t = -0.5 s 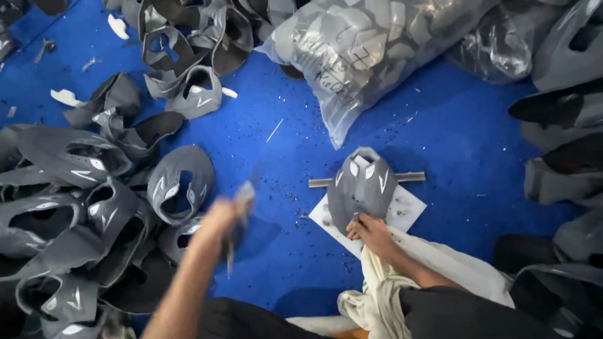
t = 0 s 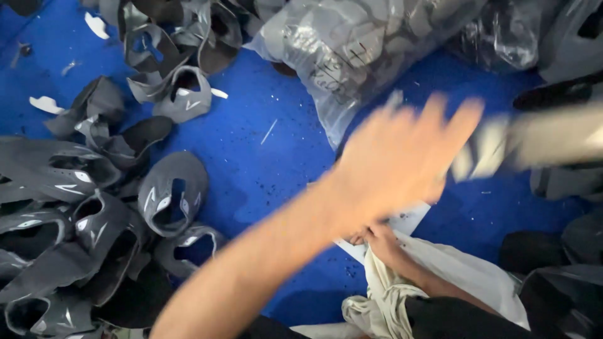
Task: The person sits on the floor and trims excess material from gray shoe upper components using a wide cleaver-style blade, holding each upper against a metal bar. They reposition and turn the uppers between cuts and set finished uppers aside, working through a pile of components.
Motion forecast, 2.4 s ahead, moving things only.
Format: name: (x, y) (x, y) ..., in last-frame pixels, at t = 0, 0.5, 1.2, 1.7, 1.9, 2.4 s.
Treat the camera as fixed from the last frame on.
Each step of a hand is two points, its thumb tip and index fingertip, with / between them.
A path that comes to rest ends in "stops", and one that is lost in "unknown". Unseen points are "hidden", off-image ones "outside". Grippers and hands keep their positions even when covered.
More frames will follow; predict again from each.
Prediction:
wide metal blade with taped handle: (528, 141) (320, 293) (321, 299) (304, 243) (268, 315) (291, 236)
small metal punch: (360, 222) (366, 225) (353, 187) (342, 189) (344, 202) (348, 185)
left hand: (431, 166)/(453, 112) (328, 333)/(306, 315) (320, 321)/(327, 323) (331, 298)/(306, 284) (328, 271)/(310, 264) (331, 271)/(311, 264)
right hand: (358, 229)/(356, 234) (362, 223)/(356, 229) (349, 189)/(345, 189) (343, 197)/(337, 196) (344, 204)/(335, 202) (344, 186)/(339, 189)

